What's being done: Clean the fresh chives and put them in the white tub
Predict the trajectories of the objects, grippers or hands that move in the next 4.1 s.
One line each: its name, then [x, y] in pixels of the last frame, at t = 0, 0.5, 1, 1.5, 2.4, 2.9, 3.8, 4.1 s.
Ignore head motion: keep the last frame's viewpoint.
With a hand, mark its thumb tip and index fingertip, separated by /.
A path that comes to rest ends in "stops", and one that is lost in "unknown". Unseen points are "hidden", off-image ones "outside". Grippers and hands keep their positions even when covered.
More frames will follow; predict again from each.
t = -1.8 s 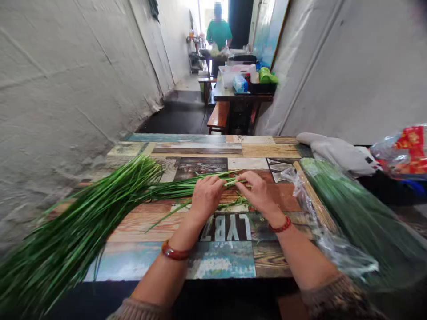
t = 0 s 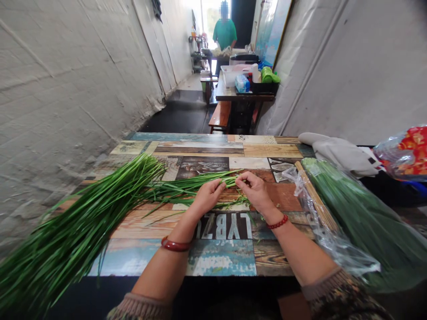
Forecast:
left hand: [226, 183]/[223, 193] [226, 185]/[220, 194] [229, 188]/[223, 196] [217, 178]/[219, 180] [220, 178]/[224, 179] [229, 185]/[233, 183] [231, 187]/[230, 192] [228, 184]/[222, 190]
right hand: [237, 181]/[237, 184] [262, 167]/[256, 175] [249, 171]/[247, 176] [249, 175]/[246, 176] [249, 178]/[246, 181] [246, 180]/[246, 183] [235, 184]/[240, 173] [237, 184]/[236, 176]

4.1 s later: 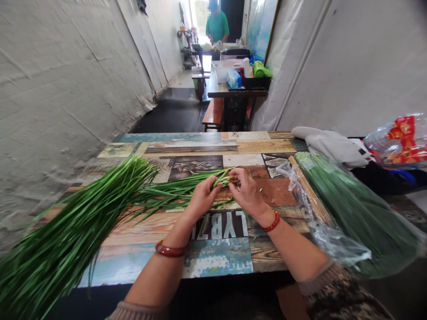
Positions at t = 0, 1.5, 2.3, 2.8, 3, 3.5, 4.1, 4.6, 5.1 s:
left hand: [222, 184]/[215, 190] [222, 185]/[216, 192] [220, 184]/[215, 190] [223, 185]/[220, 194] [224, 187]/[221, 195] [224, 188]/[219, 195] [210, 176]/[210, 184] [211, 177]/[210, 181] [210, 176]/[216, 177]
right hand: [231, 184]/[229, 175] [239, 174]/[237, 178] [247, 172]/[248, 186] [234, 185]/[236, 182] [234, 180]/[235, 181] [232, 183]/[229, 172] [246, 175]/[245, 177] [240, 183]/[238, 181] [238, 178]/[237, 178]

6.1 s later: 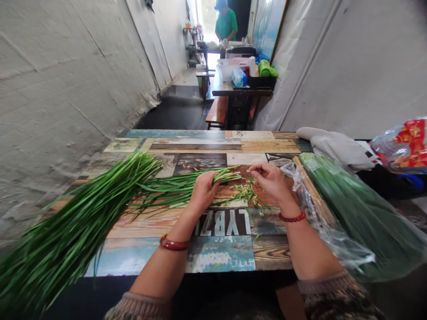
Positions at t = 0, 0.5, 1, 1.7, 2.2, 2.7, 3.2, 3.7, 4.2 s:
right hand: [251, 172]/[249, 174] [236, 179]/[237, 180] [233, 180]/[233, 181] [238, 178]/[236, 176] [236, 178]/[236, 180] [241, 171]/[241, 172] [235, 178]/[236, 180] [256, 163]/[252, 173] [238, 176]/[237, 178]

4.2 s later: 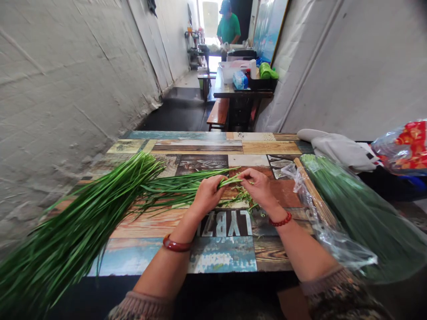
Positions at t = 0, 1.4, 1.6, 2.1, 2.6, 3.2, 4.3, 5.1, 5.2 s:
left hand: [227, 184]/[228, 185] [226, 182]/[223, 186] [226, 182]/[225, 187] [226, 182]/[223, 186] [225, 182]/[221, 189] [225, 181]/[222, 188] [226, 184]/[225, 187] [216, 175]/[218, 176] [215, 175]/[218, 177]
right hand: [240, 177]/[239, 179] [235, 179]/[234, 181] [238, 174]/[237, 177] [243, 174]/[243, 178] [234, 179]/[233, 181] [256, 166]/[253, 171] [247, 172]/[247, 178] [242, 175]/[240, 163] [242, 173]/[237, 160]

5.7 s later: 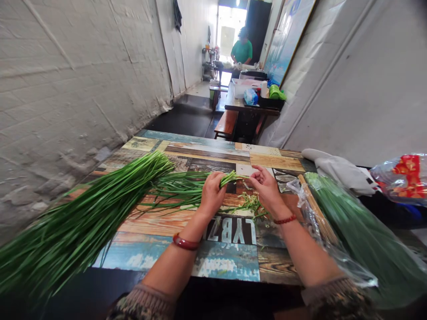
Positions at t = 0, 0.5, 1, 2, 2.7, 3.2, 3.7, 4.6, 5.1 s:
small bunch of green chives: [193, 186] [201, 188] [203, 186] [201, 190] [204, 193] [218, 193] [252, 185] [257, 185] [284, 184]
left hand: [226, 181]/[230, 181] [232, 190]/[236, 190] [235, 190]/[232, 195] [235, 196]/[238, 195] [236, 191]/[237, 172] [238, 191]/[242, 173] [214, 188]/[216, 189] [189, 187]/[191, 184] [190, 183]/[191, 178]
right hand: [250, 179]/[252, 167] [252, 184]/[250, 173] [248, 188]/[249, 171] [252, 183]/[248, 176] [249, 193]/[239, 180] [265, 180]/[256, 186] [312, 177]/[309, 185] [324, 175]/[320, 187] [379, 159]/[372, 176]

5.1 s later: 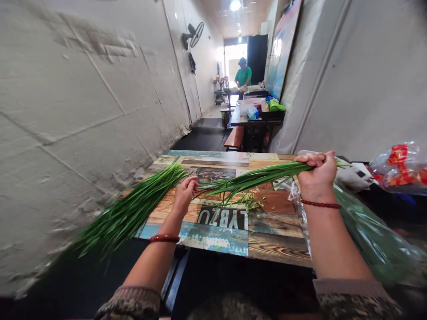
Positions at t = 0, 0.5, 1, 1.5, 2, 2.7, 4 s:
small bunch of green chives: [260, 176] [233, 178] [221, 182] [222, 175] [220, 184] [148, 190] hidden
few loose chive stalks: hidden [212, 187] [212, 187] [212, 187] [212, 187] [212, 187] [221, 185]
left hand: [195, 180]/[197, 178] [215, 211]/[222, 207] [169, 225]/[175, 236] [161, 214]/[164, 227] [208, 188]/[203, 164] [162, 177]/[160, 176] [222, 182]/[222, 175]
right hand: [332, 149]/[325, 163] [277, 126]/[271, 142] [263, 134]/[260, 144] [276, 127]/[272, 137] [261, 131]/[254, 153] [252, 176]/[250, 175] [243, 179]/[240, 177]

